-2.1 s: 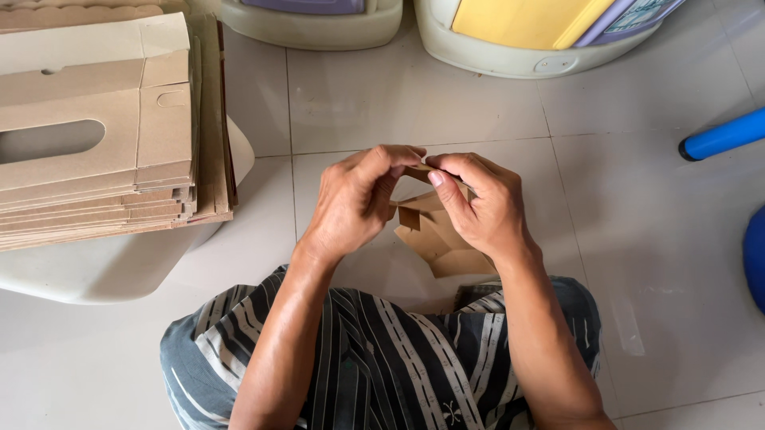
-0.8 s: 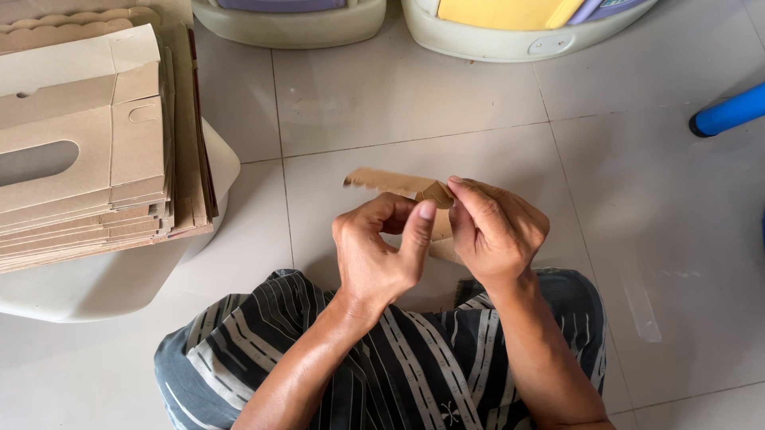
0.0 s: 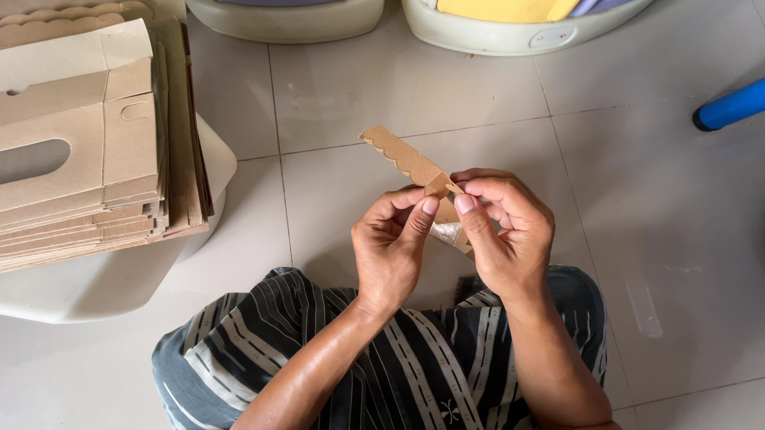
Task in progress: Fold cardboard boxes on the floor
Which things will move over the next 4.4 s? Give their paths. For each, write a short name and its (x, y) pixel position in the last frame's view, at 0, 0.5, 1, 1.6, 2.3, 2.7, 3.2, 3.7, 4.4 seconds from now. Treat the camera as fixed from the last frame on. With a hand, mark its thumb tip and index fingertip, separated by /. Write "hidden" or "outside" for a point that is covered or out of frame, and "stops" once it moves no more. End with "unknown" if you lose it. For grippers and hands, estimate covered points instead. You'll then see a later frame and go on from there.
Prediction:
brown cardboard box with window and scalloped lid: (426, 191) (429, 195) (430, 153) (413, 204) (420, 211) (418, 213) (419, 211) stops
left hand: (436, 201)/(435, 191) (435, 203)/(428, 197) (401, 192)/(398, 190) (417, 204)/(414, 198) (440, 205)/(436, 199) (437, 210)/(434, 203) (424, 198)/(430, 199) (429, 202)/(435, 198) (420, 215)/(431, 207)
right hand: (462, 194)/(460, 186) (467, 201)/(467, 191) (429, 216)/(449, 174) (431, 214)/(456, 179) (462, 201)/(461, 198) (457, 202)/(456, 197) (444, 207)/(448, 201) (440, 207)/(444, 208) (433, 222)/(441, 209)

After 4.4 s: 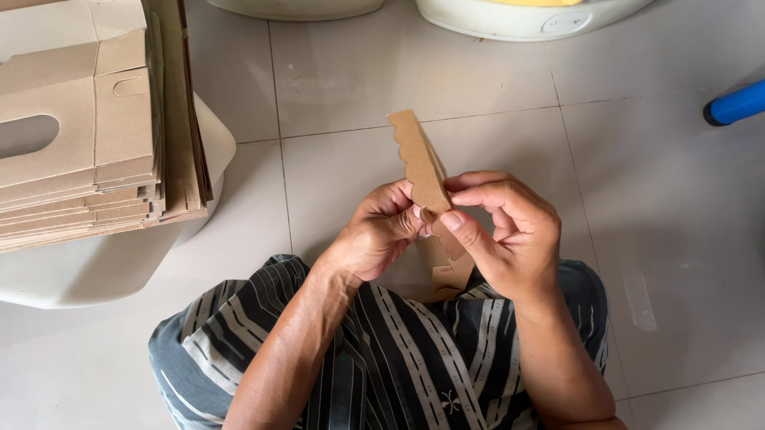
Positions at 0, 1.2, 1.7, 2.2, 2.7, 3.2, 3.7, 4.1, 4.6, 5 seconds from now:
brown cardboard box with window and scalloped lid: (430, 197) (405, 165) (432, 196) (420, 230) (443, 187) (428, 174) (424, 153) (468, 153) (468, 177) (455, 192)
left hand: (429, 206)/(441, 198) (380, 166)/(386, 168) (359, 156)/(375, 176) (352, 143)/(372, 159) (355, 177)/(338, 136) (440, 212)/(441, 186) (433, 216)/(419, 181) (430, 205)/(467, 181) (423, 196)/(454, 181) (427, 189)/(435, 170)
right hand: (446, 214)/(454, 201) (417, 213)/(429, 171) (507, 180)/(494, 129) (478, 254)/(478, 190) (484, 209)/(514, 162) (450, 210)/(436, 195) (462, 203)/(478, 164) (485, 199)/(502, 174) (498, 196)/(508, 170) (456, 191)/(486, 177)

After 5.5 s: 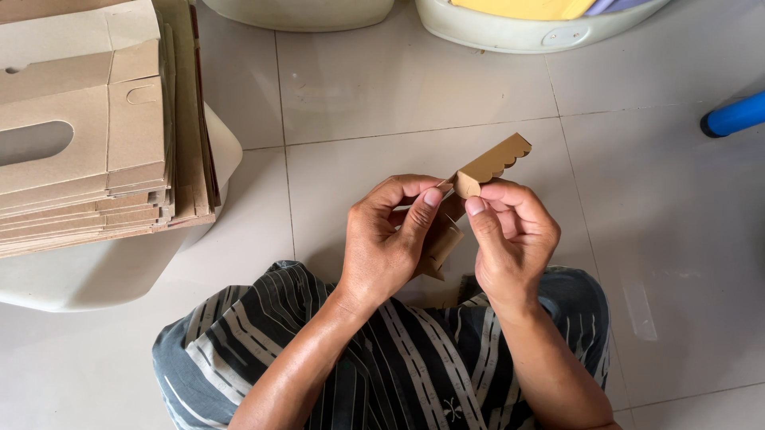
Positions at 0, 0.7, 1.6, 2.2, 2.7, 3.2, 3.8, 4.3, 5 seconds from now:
brown cardboard box with window and scalloped lid: (460, 201) (481, 198) (485, 204) (480, 211) (478, 201) (488, 184) (475, 185) (482, 182) (458, 185)
left hand: (437, 190)/(442, 187) (457, 206)/(461, 199) (453, 211)/(459, 204) (451, 210)/(458, 210) (455, 216)/(464, 210) (465, 223)/(471, 213) (483, 252)/(472, 200) (476, 236)/(483, 209) (437, 216)/(443, 189)
right hand: (475, 200)/(485, 193) (483, 215)/(490, 214) (481, 221)/(487, 224) (481, 224)/(488, 216) (477, 215)/(476, 203) (487, 211)/(508, 179) (487, 235)/(498, 183) (484, 230)/(480, 209) (495, 215)/(486, 207)

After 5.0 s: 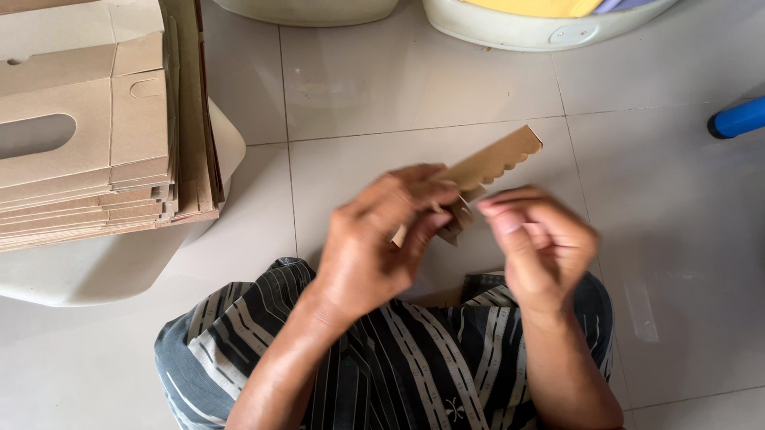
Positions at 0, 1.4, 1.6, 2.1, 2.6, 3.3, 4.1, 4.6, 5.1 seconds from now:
brown cardboard box with window and scalloped lid: (466, 185) (411, 188) (389, 186) (380, 176) (404, 201) (385, 198) (386, 209) (400, 226) (396, 204)
left hand: (444, 216)/(451, 189) (441, 187)/(436, 177) (408, 169)/(414, 169) (402, 173)/(382, 160) (448, 199)/(447, 192) (454, 212)/(454, 201) (471, 226)/(447, 233) (451, 234)/(437, 227) (478, 217)/(466, 210)
right hand: (502, 216)/(494, 208) (446, 207)/(458, 197) (422, 253)/(480, 205) (435, 235)/(454, 224) (474, 200)/(477, 199) (477, 213)/(473, 209) (487, 216)/(485, 221) (490, 217)/(488, 220) (482, 215)/(482, 217)

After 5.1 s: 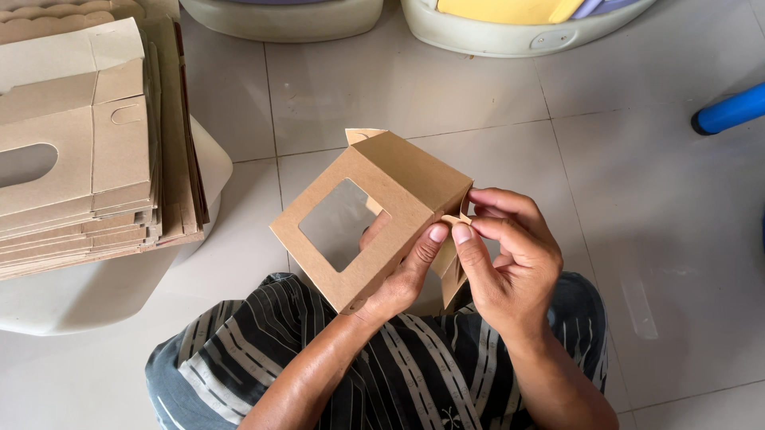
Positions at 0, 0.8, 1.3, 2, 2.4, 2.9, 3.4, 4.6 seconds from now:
brown cardboard box with window and scalloped lid: (378, 217) (376, 221) (371, 224) (377, 256) (371, 261) (387, 226) (394, 235) (371, 197)
left hand: (458, 227)/(446, 221) (462, 223)/(452, 232) (461, 223)/(444, 236) (448, 226)/(430, 234) (429, 230)/(419, 234) (427, 234)/(420, 232) (449, 226)/(439, 219) (390, 203)/(389, 170)
right hand: (462, 225)/(463, 227) (470, 226)/(472, 230) (467, 226)/(467, 229) (460, 227)/(460, 225) (445, 234)/(447, 229) (444, 225)/(461, 192) (471, 214)/(491, 180) (436, 245)/(456, 220)

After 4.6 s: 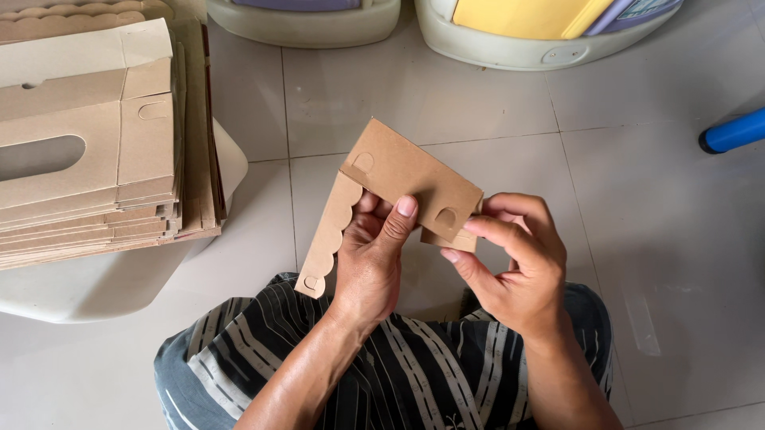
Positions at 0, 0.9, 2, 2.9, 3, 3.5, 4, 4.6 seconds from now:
brown cardboard box with window and scalloped lid: (388, 197) (383, 194) (405, 190) (412, 187) (407, 193) (384, 202) (380, 190) (439, 176)
left hand: (408, 203)/(406, 171) (467, 263)/(464, 203) (455, 223)/(440, 181) (451, 216)/(453, 199) (453, 216)/(454, 200) (444, 221)/(433, 202) (444, 219)/(435, 192) (392, 190)/(396, 159)
right hand: (450, 247)/(471, 222) (457, 220)/(464, 215) (481, 215)/(477, 223) (474, 227)/(472, 226) (475, 230)/(472, 226) (460, 233)/(455, 229) (444, 219)/(471, 191) (459, 219)/(488, 164)

